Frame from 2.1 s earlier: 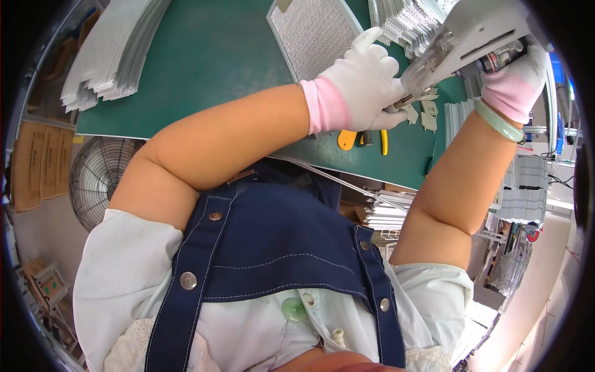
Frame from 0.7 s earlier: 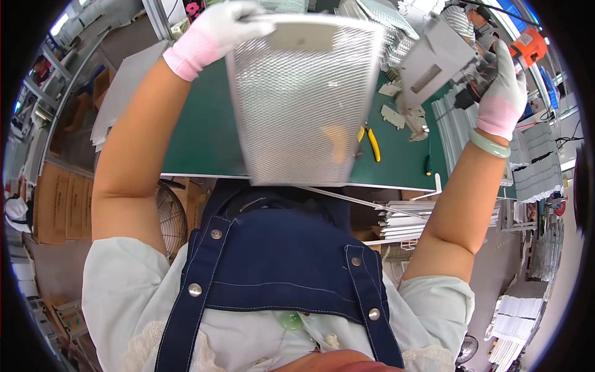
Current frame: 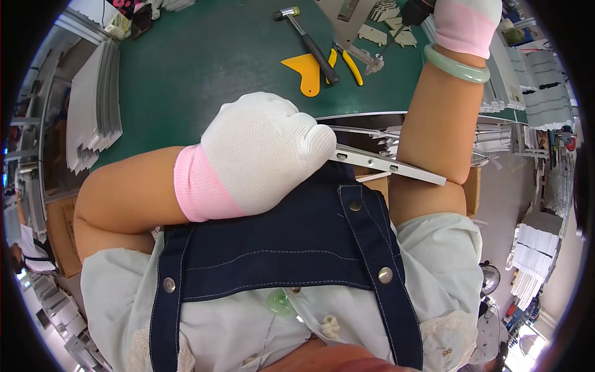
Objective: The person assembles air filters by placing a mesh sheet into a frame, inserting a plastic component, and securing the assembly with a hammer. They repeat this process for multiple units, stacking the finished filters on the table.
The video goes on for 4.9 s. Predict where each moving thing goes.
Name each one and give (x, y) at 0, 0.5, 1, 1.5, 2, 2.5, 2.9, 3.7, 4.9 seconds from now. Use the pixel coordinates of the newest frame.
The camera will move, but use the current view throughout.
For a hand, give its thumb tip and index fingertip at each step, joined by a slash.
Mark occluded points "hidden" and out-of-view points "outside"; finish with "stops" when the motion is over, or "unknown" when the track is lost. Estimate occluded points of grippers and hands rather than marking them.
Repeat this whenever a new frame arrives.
framed mesh air filter: (363, 166) (365, 150) (364, 114) (364, 121) (361, 124) (336, 104) (194, 93) (193, 52) (265, 31)
power screwdriver with gray screw feeder: (358, 11) (352, 3) outside outside outside hidden hidden hidden hidden
small black-handled hammer: (310, 43) (310, 43) (310, 43) (310, 43) (310, 43) (310, 43) (310, 43) outside hidden
left hand: (294, 156)/(308, 146) (306, 135)/(308, 123) (343, 86)/(330, 72) (347, 96)/(324, 79) (350, 101)/(331, 82) (267, 89)/(267, 68) (94, 151)/(95, 132) (149, 116)/(145, 100) (283, 88)/(294, 91)

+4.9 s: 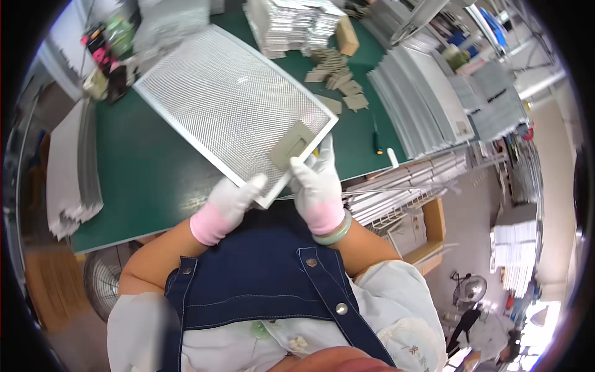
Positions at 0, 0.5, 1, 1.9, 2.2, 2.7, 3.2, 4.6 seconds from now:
framed mesh air filter: (237, 112) (457, 103) (439, 92) stops
notched metal mesh sheet: (61, 163) (61, 163) (61, 163) (69, 163) (64, 162) (38, 167) (194, 139) (196, 149)
notched metal mesh sheet: (172, 19) (172, 19) (172, 19) (172, 19) (172, 19) (172, 19) (172, 19) (178, 141)
left hand: (259, 179)/(268, 179) (237, 191)/(241, 174) (62, 167)/(54, 157) (67, 207)/(53, 201) (45, 191)/(40, 192) (30, 190)/(25, 189) (199, 207)/(178, 193) (128, 147)/(129, 141)
right hand: (299, 158)/(317, 129) (481, 142)/(477, 141) (471, 140)/(480, 137) (304, 123)/(313, 105) (294, 151)/(294, 133) (301, 146)/(302, 131) (239, 173)/(234, 152) (232, 142)/(241, 139)

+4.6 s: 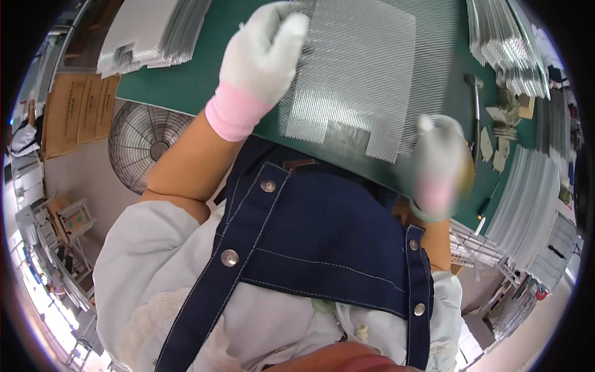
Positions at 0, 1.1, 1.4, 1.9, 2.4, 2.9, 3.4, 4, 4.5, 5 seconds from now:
notched metal mesh sheet: (353, 74) (353, 74) (353, 74) (361, 71) (371, 59) stops
notched metal mesh sheet: hidden hidden hidden hidden hidden hidden hidden hidden (483, 42) (397, 98)
left hand: (300, 19)/(296, 10) (321, 59)/(303, 45) (319, 60)/(304, 44) (317, 60)/(317, 31) (327, 70)/(327, 34) (338, 74)/(332, 36) (345, 73)/(329, 43) (342, 69)/(326, 40) (458, 155)/(475, 48) (340, 74)/(305, 37)
right hand: (421, 117)/(426, 118) (391, 122)/(405, 127) (390, 124)/(407, 126) (395, 124)/(415, 115) (420, 99)/(418, 85) (522, 31)/(537, 48) unknown

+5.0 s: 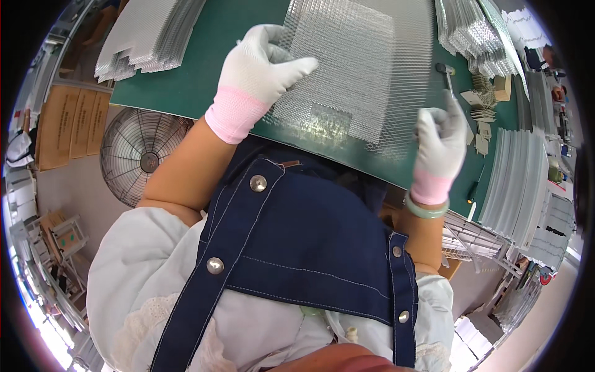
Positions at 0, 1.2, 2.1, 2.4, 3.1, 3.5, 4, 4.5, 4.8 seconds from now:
notched metal mesh sheet: (353, 65) (342, 68) (344, 61) (343, 64) (348, 68) (354, 61) (350, 63) (353, 88) (350, 102)
left hand: (309, 64)/(278, 37) (312, 73)/(286, 62) (316, 69)/(287, 58) (309, 61)/(286, 49) (324, 77)/(292, 53) (325, 76)/(305, 31) (320, 71)/(317, 41) (304, 110)/(316, 64) (288, 161)/(272, 152)
right hand: (418, 110)/(441, 94) (368, 105)/(393, 97) (360, 106)/(394, 96) (362, 102)/(394, 93) (369, 105)/(400, 94) (369, 107)/(391, 89) (368, 105)/(387, 88) (458, 122)/(470, 116) (478, 134)/(485, 131)

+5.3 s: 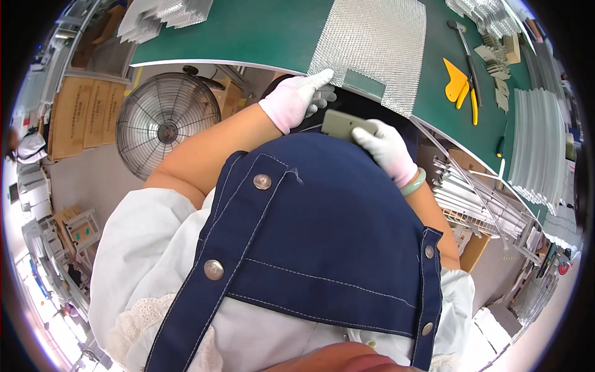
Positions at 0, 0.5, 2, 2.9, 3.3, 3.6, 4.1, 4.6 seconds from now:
notched metal mesh sheet: (372, 45) (370, 48) (371, 49) (390, 57) (391, 57) (390, 52) (390, 50) (386, 63)
gray-green plastic latch: (348, 126) (363, 112) (359, 106) (376, 106) (380, 95) (381, 97) (382, 95) (380, 114)
left hand: (333, 72)/(332, 87) (332, 78)/(334, 93) (342, 97)/(337, 107) (387, 66)/(399, 47) (378, 80)/(397, 53) (391, 88)/(402, 53) (377, 81)/(402, 53) (379, 89)/(401, 69)
right hand: (354, 132)/(351, 128) (371, 114)/(365, 109) (393, 108)/(383, 102) (372, 110)/(359, 114) (378, 97)/(364, 102) (375, 99)/(365, 109) (382, 94)/(366, 102) (376, 114)/(365, 121)

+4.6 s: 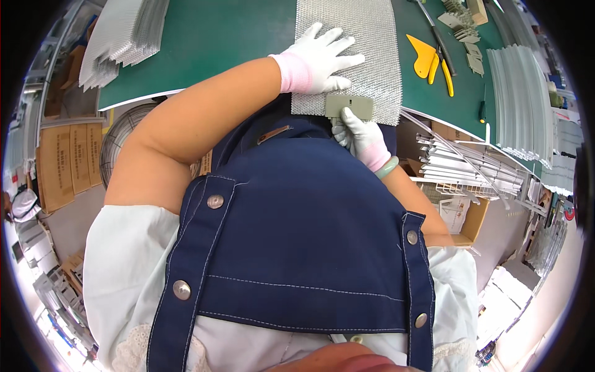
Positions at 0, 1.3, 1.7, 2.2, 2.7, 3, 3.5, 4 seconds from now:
notched metal mesh sheet: (346, 51) (347, 34) (347, 34) (347, 34) (347, 34) (347, 34) (337, 44) (326, 51)
gray-green plastic latch: (349, 107) (331, 99) stops
bendable aluminum frame strip: hidden (402, 142) (394, 119) (326, 147) (331, 145) (331, 136) (326, 142) (326, 134)
left hand: (344, 80)/(362, 54) (332, 141)/(334, 119) (207, 12)/(277, 21) (294, 80)/(279, 57) (284, 85)/(258, 93) (284, 93)/(284, 100) (280, 94)/(282, 100) (280, 87)/(283, 81)
right hand: (346, 107)/(336, 116) (409, 151)/(414, 138) (461, 169)/(441, 155) (389, 125)/(404, 96) (386, 103)/(399, 92) (388, 109)/(395, 101) (382, 116)/(377, 118) (381, 101)/(376, 101)

